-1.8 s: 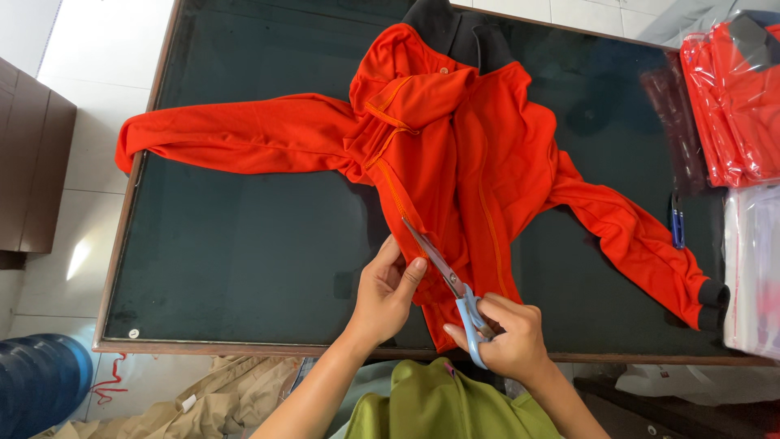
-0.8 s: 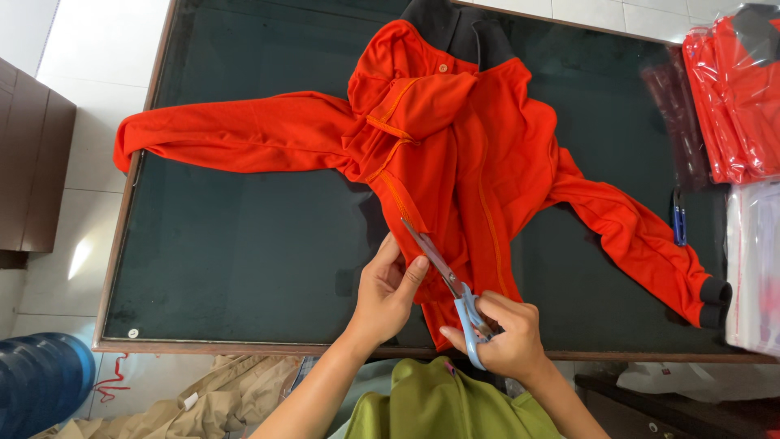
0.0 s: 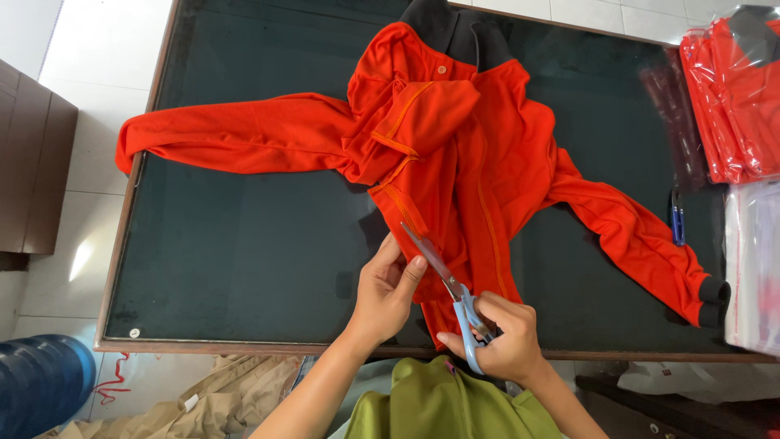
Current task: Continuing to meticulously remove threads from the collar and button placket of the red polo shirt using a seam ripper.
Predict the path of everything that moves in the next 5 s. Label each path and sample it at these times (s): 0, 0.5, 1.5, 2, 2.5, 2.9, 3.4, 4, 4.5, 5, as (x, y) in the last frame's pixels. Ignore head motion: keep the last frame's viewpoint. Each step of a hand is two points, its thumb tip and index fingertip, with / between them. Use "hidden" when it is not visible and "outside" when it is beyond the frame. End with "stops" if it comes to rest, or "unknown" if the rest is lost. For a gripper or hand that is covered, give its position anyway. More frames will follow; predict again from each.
light blue handled scissors: (458, 294) (465, 294) (464, 296) (459, 298) (461, 294) (463, 296) (467, 299) (590, 266) (601, 246) (596, 242)
thin red fabric strip: hidden hidden hidden hidden hidden hidden hidden (386, 236) (230, 275) (30, 364)
left hand: (421, 262)/(435, 253) (415, 256)/(426, 251) (413, 253)/(424, 245) (420, 263)/(432, 264) (420, 265)/(432, 264) (424, 268)/(435, 273) (419, 266)/(429, 248) (387, 238)/(390, 234) (104, 296)/(95, 305) outside
right hand: (438, 340)/(472, 333) (453, 326)/(481, 337) (450, 328)/(482, 340) (437, 340)/(480, 341) (449, 323)/(478, 336) (442, 328)/(492, 342) (447, 346)/(486, 348) (574, 321)/(597, 315) (600, 300)/(613, 271) (600, 300)/(625, 276)

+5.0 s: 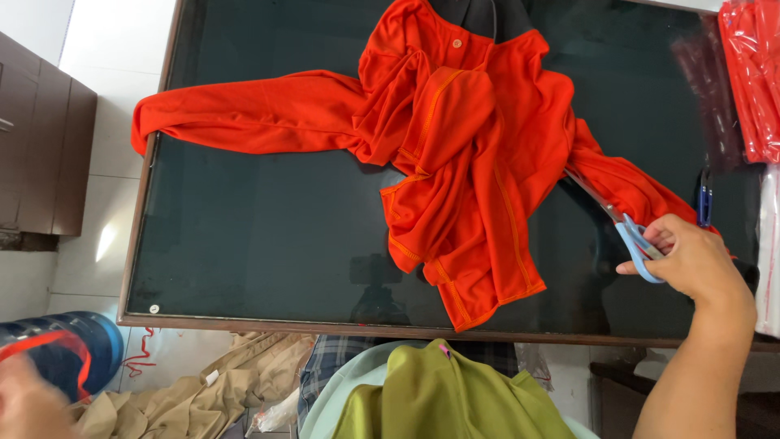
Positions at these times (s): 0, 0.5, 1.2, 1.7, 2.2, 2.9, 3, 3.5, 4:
red polo shirt with black collar: (468, 144) (466, 145) (476, 153) (495, 156) (485, 171) (431, 174) (430, 178) (416, 178) (419, 174)
light blue handled scissors: (618, 219) (618, 219) (689, 220) (689, 220) (689, 220) (689, 220) (627, 226) (640, 263) (692, 134)
left hand: (26, 364)/(19, 377) (421, 236)/(394, 233) (468, 275)/(468, 242) (457, 297)/(471, 317) (432, 211)/(436, 196) (298, 243)/(276, 216) (290, 253)/(284, 248) (243, 249)/(277, 243) (314, 278)/(299, 273)
right hand: (620, 282)/(648, 257) (631, 261)/(648, 236) (663, 221)/(669, 218) (688, 219)/(667, 208) (541, 419)/(508, 415) (606, 253)/(626, 229) (601, 252)/(628, 230) (644, 297)/(640, 281) (682, 138)/(708, 177)

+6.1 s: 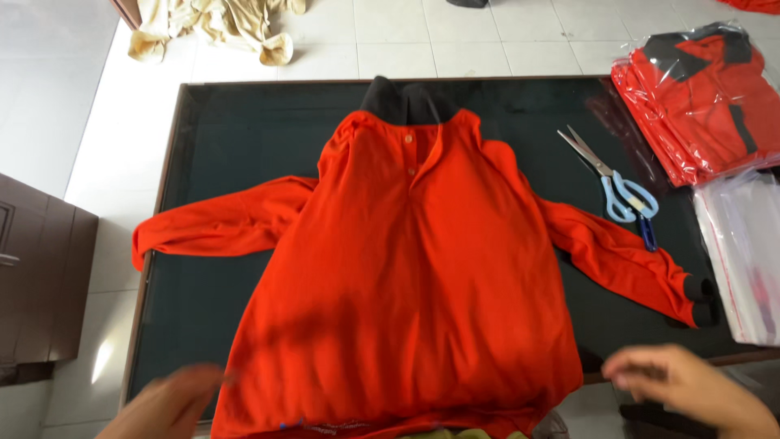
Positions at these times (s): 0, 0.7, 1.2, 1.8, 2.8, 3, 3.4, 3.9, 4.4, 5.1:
red polo shirt with black collar: (412, 268) (408, 248) (411, 241) (407, 233) (410, 235) (410, 234) (412, 227) (407, 225) (407, 230) (408, 242)
left hand: (233, 367)/(214, 397) (396, 191)/(398, 190) (403, 197)/(405, 193) (405, 185)/(406, 182) (401, 183)/(408, 178) (408, 179)/(409, 176) (404, 175)/(404, 175) (406, 175)/(408, 177) (401, 184)/(398, 182) (402, 184)/(396, 178)
right hand: (616, 381)/(602, 378) (410, 193)/(423, 190) (414, 192)/(421, 196) (419, 190)/(422, 189) (419, 186)/(420, 186) (419, 188)/(420, 187) (410, 183)/(411, 179) (407, 194)/(412, 186) (407, 191)/(408, 185) (411, 189)/(417, 185)

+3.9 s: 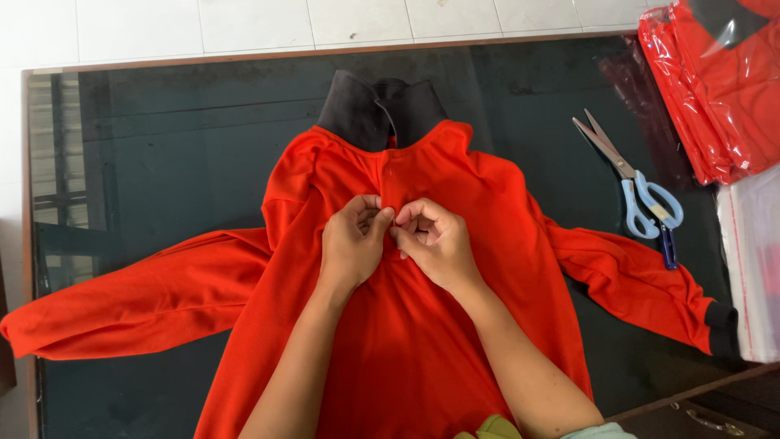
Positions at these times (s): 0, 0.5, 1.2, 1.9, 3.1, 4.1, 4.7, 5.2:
red polo shirt with black collar: (396, 280) (395, 284) (397, 300) (407, 295) stops
left hand: (390, 219)/(394, 216) (383, 221)/(379, 216) (385, 223)/(376, 218) (416, 240)/(420, 225) (406, 195)/(404, 192) (406, 197)/(406, 191) (390, 190)/(396, 187) (404, 188)/(393, 166)
right hand: (393, 239)/(400, 228) (394, 237)/(394, 233) (397, 227)/(405, 221) (423, 190)/(427, 186) (430, 195)/(431, 187) (419, 197)/(417, 191) (407, 204)/(409, 201) (417, 199)/(416, 198)

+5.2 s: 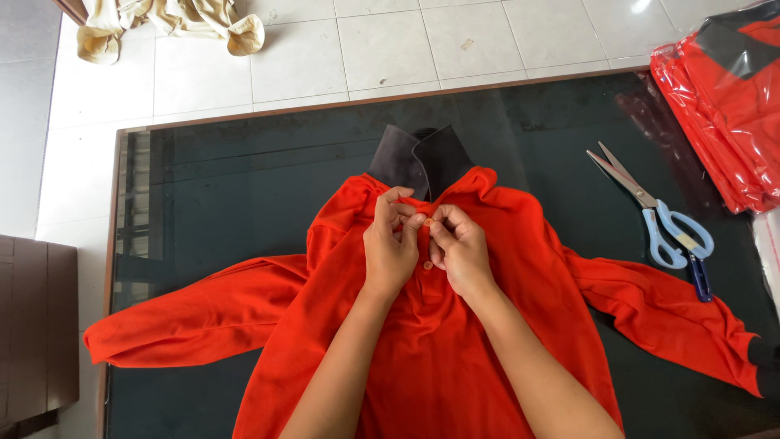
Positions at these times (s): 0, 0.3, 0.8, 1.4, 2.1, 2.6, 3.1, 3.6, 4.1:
red polo shirt with black collar: (427, 317) (433, 313) (444, 320) (444, 320) (435, 325) (435, 332) (431, 364) (439, 395) (433, 390)
light blue handled scissors: (650, 204) (650, 204) (654, 203) outside (684, 236) (723, 231) (757, 268) stops
left hand: (420, 221)/(409, 202) (416, 227)/(410, 204) (436, 234)/(395, 195) (433, 238)/(416, 207) (420, 229)/(414, 218) (408, 233)/(418, 223) (444, 404)/(447, 403) (433, 324)/(409, 312) (384, 295)/(386, 311)
right hand: (435, 231)/(433, 230) (431, 228)/(420, 222) (633, 219)/(672, 203) (779, 285)/outside (677, 253)/(701, 251) (723, 251)/(734, 246) (457, 360)/(480, 308) (481, 398)/(480, 389) (459, 438)/(472, 437)

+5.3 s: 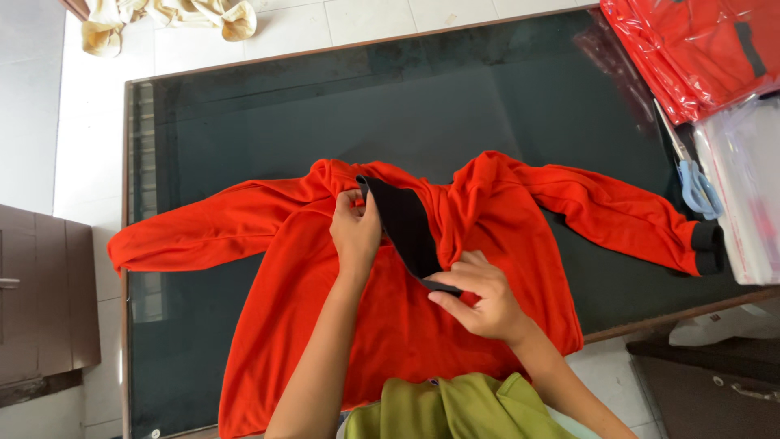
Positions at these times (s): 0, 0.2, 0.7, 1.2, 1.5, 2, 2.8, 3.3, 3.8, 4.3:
red polo shirt with black collar: (402, 271) (402, 271) (405, 275) (402, 287) (405, 292) (402, 291) (389, 297) (385, 298) (380, 305) (388, 301)
left hand: (371, 198)/(364, 203) (368, 195)/(375, 212) (328, 248)/(334, 234) (297, 306)/(316, 297) (301, 296)/(300, 305) (353, 319)/(356, 298) (380, 333)/(385, 325) (352, 308)/(366, 315) (412, 313)/(386, 259) (399, 302)/(376, 238)
right hand: (429, 299)/(428, 292) (423, 298)/(422, 297) (453, 293)/(455, 295) (472, 281)/(470, 299) (449, 288)/(450, 304) (470, 274)/(469, 259) (494, 264)/(457, 247) (484, 249)/(467, 234) (469, 255)/(445, 237) (475, 247)/(457, 247)

